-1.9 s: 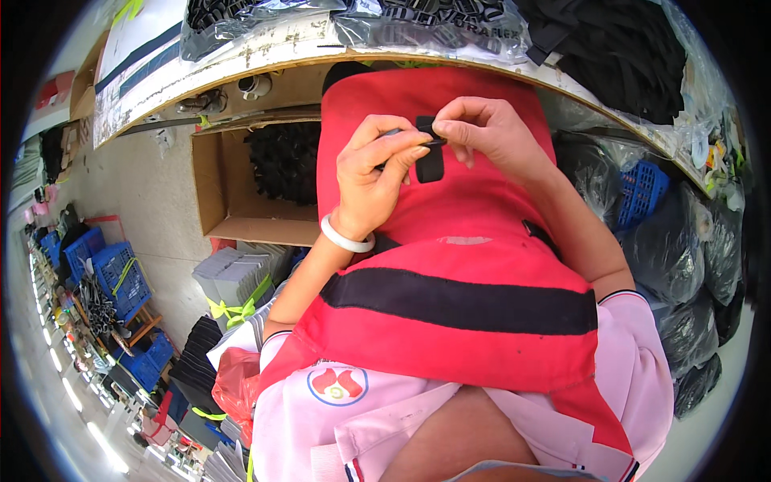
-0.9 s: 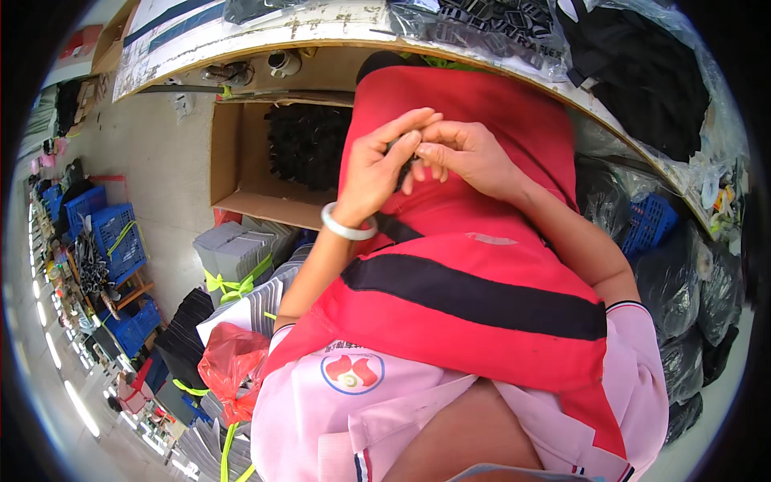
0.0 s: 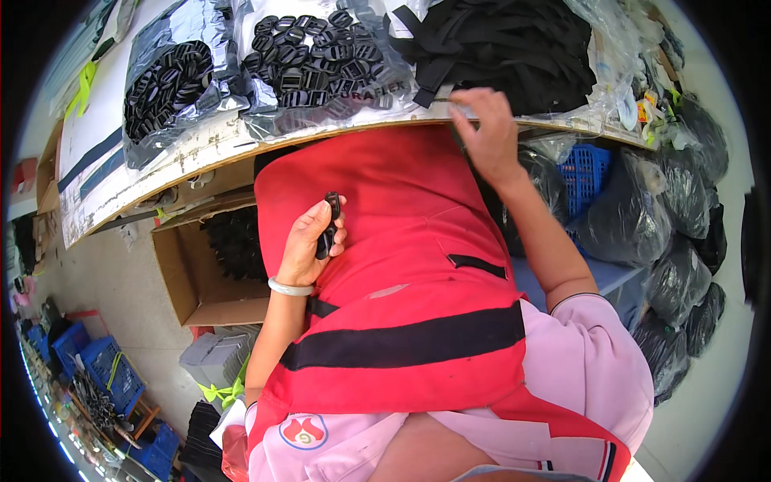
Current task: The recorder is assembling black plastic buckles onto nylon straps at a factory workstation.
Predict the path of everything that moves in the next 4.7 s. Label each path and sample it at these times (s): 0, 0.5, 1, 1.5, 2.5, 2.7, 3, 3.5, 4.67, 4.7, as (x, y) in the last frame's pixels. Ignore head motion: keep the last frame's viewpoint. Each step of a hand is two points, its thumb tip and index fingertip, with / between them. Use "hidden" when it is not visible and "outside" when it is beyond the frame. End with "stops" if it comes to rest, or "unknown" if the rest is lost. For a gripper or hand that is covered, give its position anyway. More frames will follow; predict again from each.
black nylon strap: hidden (477, 90) (393, 221) (398, 199) (371, 218) (355, 198) (357, 208) (347, 202) hidden hidden
black plastic buckle: (333, 205) (352, 204) (345, 184) (339, 184) (347, 199) (336, 188) (340, 186) (345, 192) hidden hidden
small handful of black plastic buckles: (325, 240) (336, 241) (321, 214) (322, 221) (338, 227) (333, 222) (316, 211) (314, 221) (250, 277) (273, 270)
left hand: (326, 204)/(344, 206) (343, 207)/(352, 215) (344, 198)/(350, 194) (341, 198)/(340, 185) (337, 190)/(350, 188) (332, 186)/(342, 182) (334, 190)/(339, 186) (342, 210)/(340, 194) (261, 282)/(236, 238) (287, 277)/(263, 224)
right hand: (448, 117)/(453, 102) (482, 72)/(487, 65) (361, 191)/(364, 199) (358, 177)/(359, 188) (352, 195)/(346, 189) (354, 181)/(349, 181) (357, 198)/(361, 196) (357, 188)/(352, 175) (328, 239)/(322, 232) (325, 242)/(320, 237)

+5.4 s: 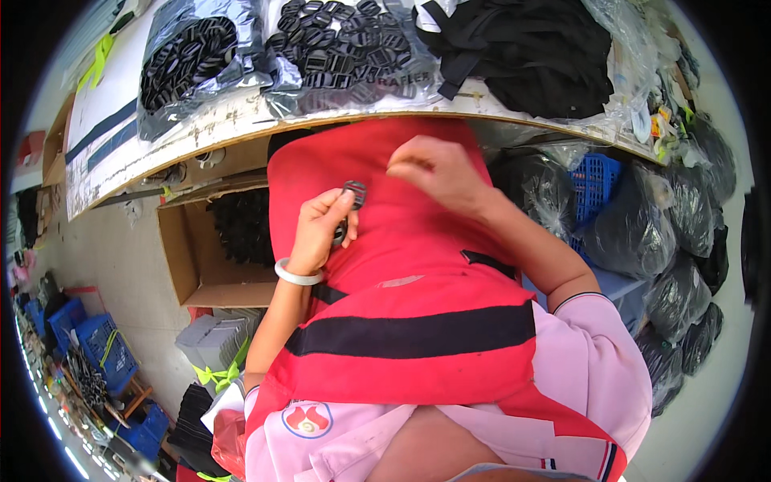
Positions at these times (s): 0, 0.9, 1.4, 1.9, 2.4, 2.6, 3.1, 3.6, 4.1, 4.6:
black nylon strap: hidden (405, 215) (401, 200) (367, 177) (373, 194) (362, 189) (361, 225) hidden hidden hidden
black plastic buckle: (354, 194) (363, 168) (360, 170) (359, 174) (360, 172) (359, 173) (366, 208) hidden hidden hidden
black nylon strap: hidden hidden hidden hidden hidden hidden hidden hidden (444, 31) (344, 205)
small handful of black plastic buckles: (340, 230) (336, 200) (341, 205) (348, 207) (329, 200) (322, 203) (278, 230) (244, 253) (313, 207) hidden
left hand: (351, 200)/(358, 211) (362, 185)/(369, 178) (361, 188)/(360, 177) (349, 170)/(362, 171) (356, 182)/(355, 171) (353, 188)/(352, 174) (358, 216)/(359, 205) (233, 258)/(234, 248) (324, 205)/(322, 188) (327, 181)/(340, 173)
right hand: (399, 168)/(401, 167) (380, 176)/(380, 180) (374, 161)/(372, 168) (373, 175)/(368, 160) (373, 180)/(379, 185) (371, 167)/(370, 172) (368, 192)/(366, 194) (350, 206)/(344, 189) (440, 12)/(451, 13) (352, 201)/(336, 189)

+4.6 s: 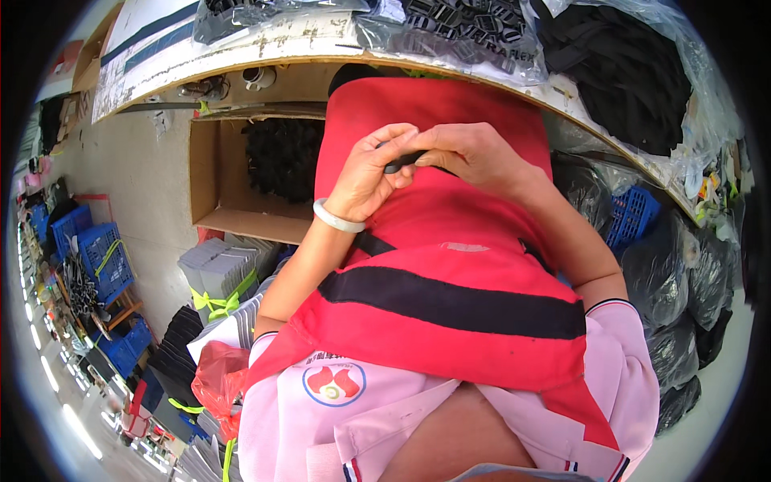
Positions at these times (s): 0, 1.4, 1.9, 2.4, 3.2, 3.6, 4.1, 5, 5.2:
black nylon strap: (416, 158) (439, 164) (440, 157) (430, 148) (428, 151) (422, 145) (420, 155) (360, 173) hidden
black plastic buckle: (394, 165) (406, 121) (410, 131) (410, 131) (417, 129) (418, 130) (422, 157) (355, 187) hidden
black plastic buckle: hidden (385, 148) (390, 158) (390, 162) (379, 151) (377, 155) (374, 174) (383, 173) (385, 173)
left hand: (400, 129)/(414, 124) (413, 137)/(417, 141) (413, 144)/(414, 135) (391, 128)/(412, 138) (408, 135)/(412, 123) (410, 141)/(414, 125) (410, 164)/(417, 152) (329, 188)/(336, 174) (280, 194)/(262, 155)
right hand: (425, 156)/(411, 138) (426, 133)/(425, 143) (428, 121)/(421, 127) (424, 137)/(419, 126) (429, 142)/(438, 146) (426, 133)/(429, 136) (434, 136)/(430, 136) (399, 150)/(399, 132) (401, 165)/(396, 154)

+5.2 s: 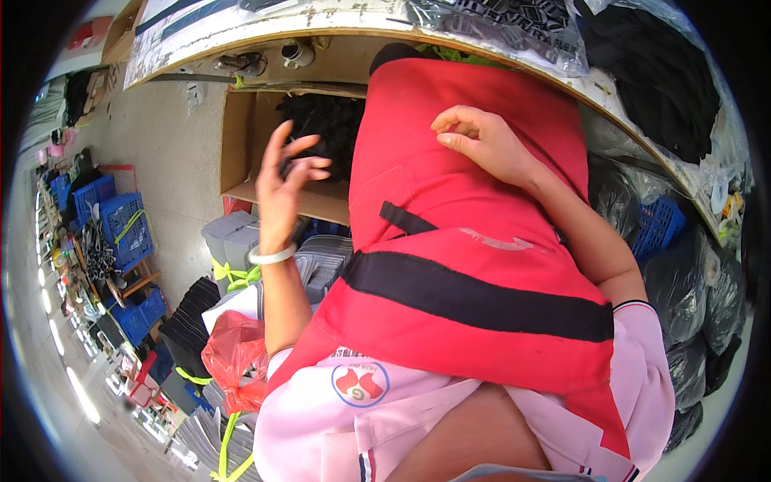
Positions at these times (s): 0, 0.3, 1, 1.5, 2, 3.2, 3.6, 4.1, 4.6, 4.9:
black nylon strap: hidden hidden (579, 19) (490, 131) (490, 133) (468, 124) (460, 129) (461, 138) hidden hidden
black plastic buckle: (427, 145) (429, 145) (468, 132) (463, 87) (454, 88) (461, 105) (465, 133) (464, 147) hidden hidden
left hand: (317, 160)/(301, 120) (447, 150)/(431, 90) (459, 126)/(468, 138) (454, 101)/(462, 102) (447, 105)/(448, 93) (455, 115)/(457, 101) (456, 144)/(462, 129) (453, 153)/(458, 143) (379, 97)/(373, 72) outside
right hand: (442, 140)/(438, 129) (441, 144)/(434, 139) outside (481, 107)/(480, 117) (480, 102)/(474, 117) (472, 117)/(476, 129) (476, 119)/(475, 126) (468, 117)/(469, 125) (442, 146)/(440, 142) (448, 157)/(446, 152)

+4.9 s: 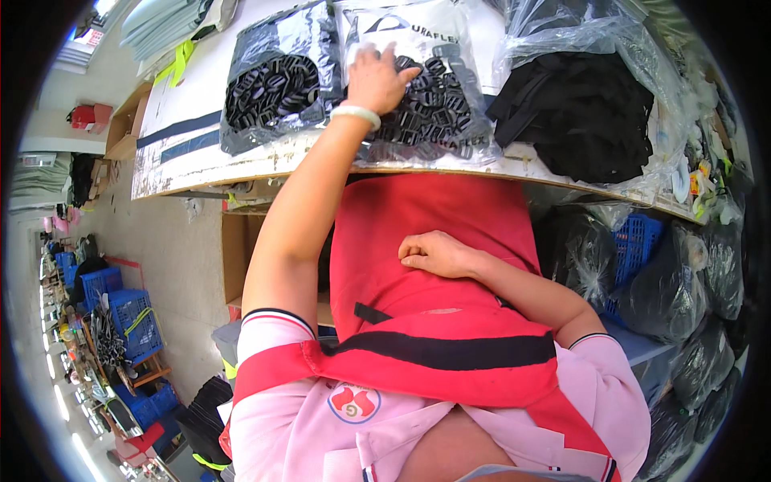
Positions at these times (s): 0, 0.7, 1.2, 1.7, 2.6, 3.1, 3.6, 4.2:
handful of black plastic buckles: (388, 75) (373, 68) (416, 208) (399, 248) (419, 248) (418, 246) (417, 249) (421, 244)
left hand: (411, 72)/(386, 50) (378, 43)/(391, 53) (429, 191)/(435, 198) (409, 220)/(423, 198) (431, 226)/(436, 226) (420, 213)/(440, 221) (427, 225)/(434, 227) (428, 219)/(437, 218)
right hand: (407, 262)/(405, 257) (411, 251)/(409, 248) (442, 172)/(430, 179) (435, 219)/(421, 219) (449, 218)/(442, 223) (445, 222)/(447, 227) (524, 147)/(527, 140) (508, 188)/(503, 184)

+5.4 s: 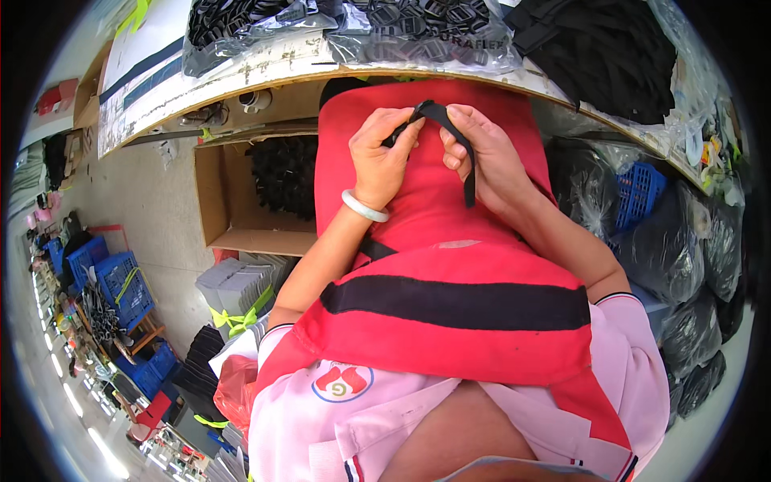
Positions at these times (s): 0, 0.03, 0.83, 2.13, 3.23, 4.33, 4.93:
black nylon strap: (463, 146) (463, 146) (436, 141) (421, 167) hidden hidden hidden
black plastic buckle: (423, 110) (424, 110) (422, 119) (429, 179) hidden hidden hidden
black nylon strap: hidden hidden hidden hidden hidden (480, 174) (459, 154)
black plastic buckle: hidden hidden hidden hidden (401, 165) (440, 121) (433, 132)
handful of black plastic buckles: (393, 136) (394, 138) (404, 150) (386, 173) (383, 200) (419, 167) (401, 155)
left hand: (418, 126)/(416, 112) (418, 127)/(416, 113) (416, 125)/(418, 119) (414, 190)/(422, 178) (393, 168)/(414, 173) (432, 134)/(442, 132) (428, 143)/(430, 130)
right hand: (457, 110)/(444, 115) (455, 110)/(442, 114) (443, 133)/(450, 138) (429, 141)/(432, 134) (415, 157)/(410, 155) (464, 137)/(460, 145) (448, 117)/(439, 123)

